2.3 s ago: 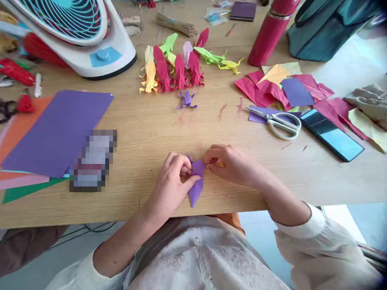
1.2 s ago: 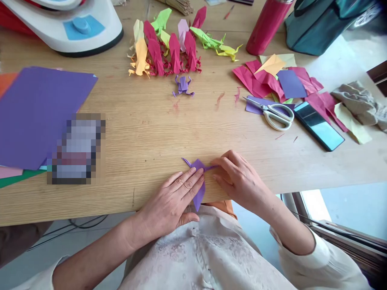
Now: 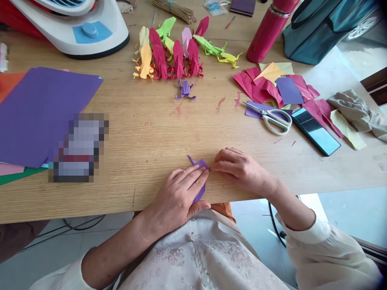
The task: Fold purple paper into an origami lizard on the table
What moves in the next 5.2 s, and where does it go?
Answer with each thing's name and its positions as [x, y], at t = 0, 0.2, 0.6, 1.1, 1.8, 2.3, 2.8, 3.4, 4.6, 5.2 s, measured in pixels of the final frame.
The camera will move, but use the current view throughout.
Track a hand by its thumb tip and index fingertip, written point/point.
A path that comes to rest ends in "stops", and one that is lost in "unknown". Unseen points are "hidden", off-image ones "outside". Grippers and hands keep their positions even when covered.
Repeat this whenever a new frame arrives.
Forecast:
left hand: [214, 211]/[211, 174] [216, 207]/[210, 174] [217, 205]/[211, 173] [216, 200]/[211, 173] [213, 195]/[210, 173] [209, 191]/[210, 174] [206, 190]/[210, 174] stops
right hand: [219, 169]/[211, 172] [219, 166]/[211, 169] [220, 166]/[213, 170] [217, 166]/[211, 170] [214, 165]/[212, 168] [214, 164]/[212, 168] [214, 164]/[211, 168] [212, 166]/[214, 171] [210, 165]/[211, 168] [210, 161]/[209, 163]

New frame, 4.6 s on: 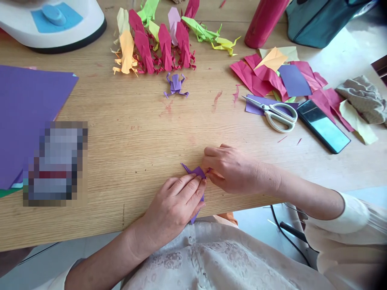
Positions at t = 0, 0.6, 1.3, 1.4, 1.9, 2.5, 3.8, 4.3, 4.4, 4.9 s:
purple origami piece: [197, 188] [197, 189] [197, 187] [197, 188] [197, 188] [196, 188] [186, 168] [184, 172] stops
left hand: [202, 199]/[207, 182] [202, 199]/[208, 180] [203, 198]/[209, 178] [202, 198]/[208, 178] [201, 198]/[209, 178] [202, 194]/[208, 179] [206, 158]/[198, 161] [208, 164]/[202, 166] [208, 164]/[203, 166] [210, 166]/[205, 169]
right hand: [208, 172]/[210, 174] [208, 167]/[207, 169] [211, 164]/[201, 164] [212, 165]/[203, 166] [219, 164]/[207, 163] [206, 169]/[207, 167] [226, 150]/[214, 152] [215, 157]/[198, 159] [216, 158]/[198, 158] [216, 160]/[204, 160]

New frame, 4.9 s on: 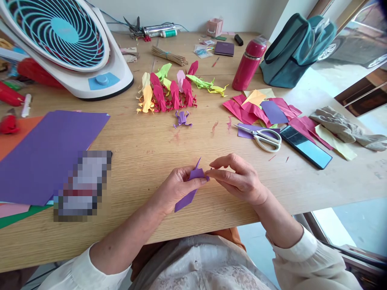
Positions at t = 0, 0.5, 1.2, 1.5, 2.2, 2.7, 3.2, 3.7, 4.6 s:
purple origami piece: [190, 187] [190, 187] [193, 178] [195, 178] [189, 172] [184, 182] [185, 182] [189, 176] [189, 177]
left hand: [212, 180]/[208, 183] [212, 182]/[207, 184] [200, 175]/[201, 180] [201, 174]/[202, 179] [200, 172]/[199, 176] [203, 174]/[200, 179] [203, 176]/[200, 179] [200, 174]/[198, 178] [201, 174]/[198, 180]
right hand: [217, 175]/[207, 175] [216, 177]/[208, 179] [211, 175]/[208, 176] [210, 174]/[209, 179] [211, 170]/[207, 170] [210, 180]/[202, 183] [208, 182]/[200, 183] [204, 175]/[207, 176] [208, 173]/[205, 164]

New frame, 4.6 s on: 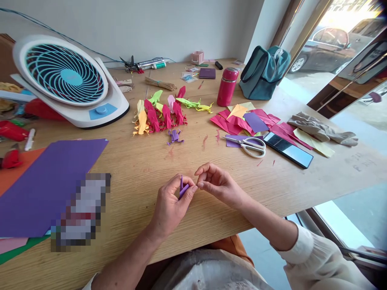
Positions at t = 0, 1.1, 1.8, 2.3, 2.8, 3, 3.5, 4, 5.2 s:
purple origami piece: [183, 190] [192, 189] [193, 186] [194, 184] [199, 184] [197, 185] [204, 186] stops
left hand: [194, 186]/[193, 191] [195, 174]/[190, 166] [195, 181]/[190, 176] [196, 181]/[190, 181] [198, 182]/[188, 177] [196, 181]/[192, 177] [189, 179]/[188, 167] [193, 184]/[192, 184] [191, 183]/[196, 184]
right hand: [199, 184]/[197, 176] [192, 184]/[197, 187] [194, 183]/[198, 184] [194, 185]/[200, 182] [194, 184]/[202, 184] [193, 185]/[200, 186] [198, 180]/[204, 186] [195, 181]/[200, 185] [197, 178]/[205, 185]

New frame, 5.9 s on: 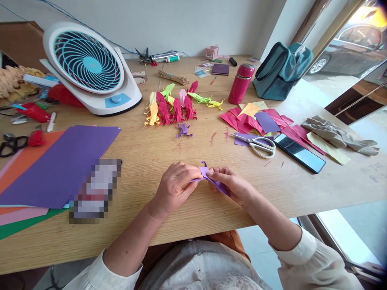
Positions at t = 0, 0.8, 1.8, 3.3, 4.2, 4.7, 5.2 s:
left hand: [198, 177]/[203, 179] [200, 183]/[205, 184] [201, 177]/[202, 180] [199, 174]/[197, 170] [199, 176]/[199, 172] [199, 175]/[198, 178] [195, 177]/[203, 173]
right hand: [206, 173]/[212, 183] [206, 179]/[211, 185] [210, 177]/[214, 183] [202, 180]/[211, 183] [200, 181]/[206, 184] [201, 179]/[204, 184] [203, 181]/[212, 185]

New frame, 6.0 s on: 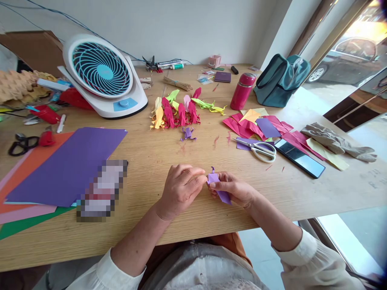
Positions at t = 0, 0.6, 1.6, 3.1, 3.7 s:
purple origami piece: [218, 186] [214, 178] stops
left hand: [201, 180]/[208, 180] [199, 180]/[204, 180] [201, 177]/[202, 178] [205, 179]/[199, 183] [204, 180]/[204, 170]
right hand: [209, 186]/[212, 190] [205, 180]/[214, 184] [205, 178]/[206, 180] [206, 179]/[211, 183] [204, 182]/[209, 183]

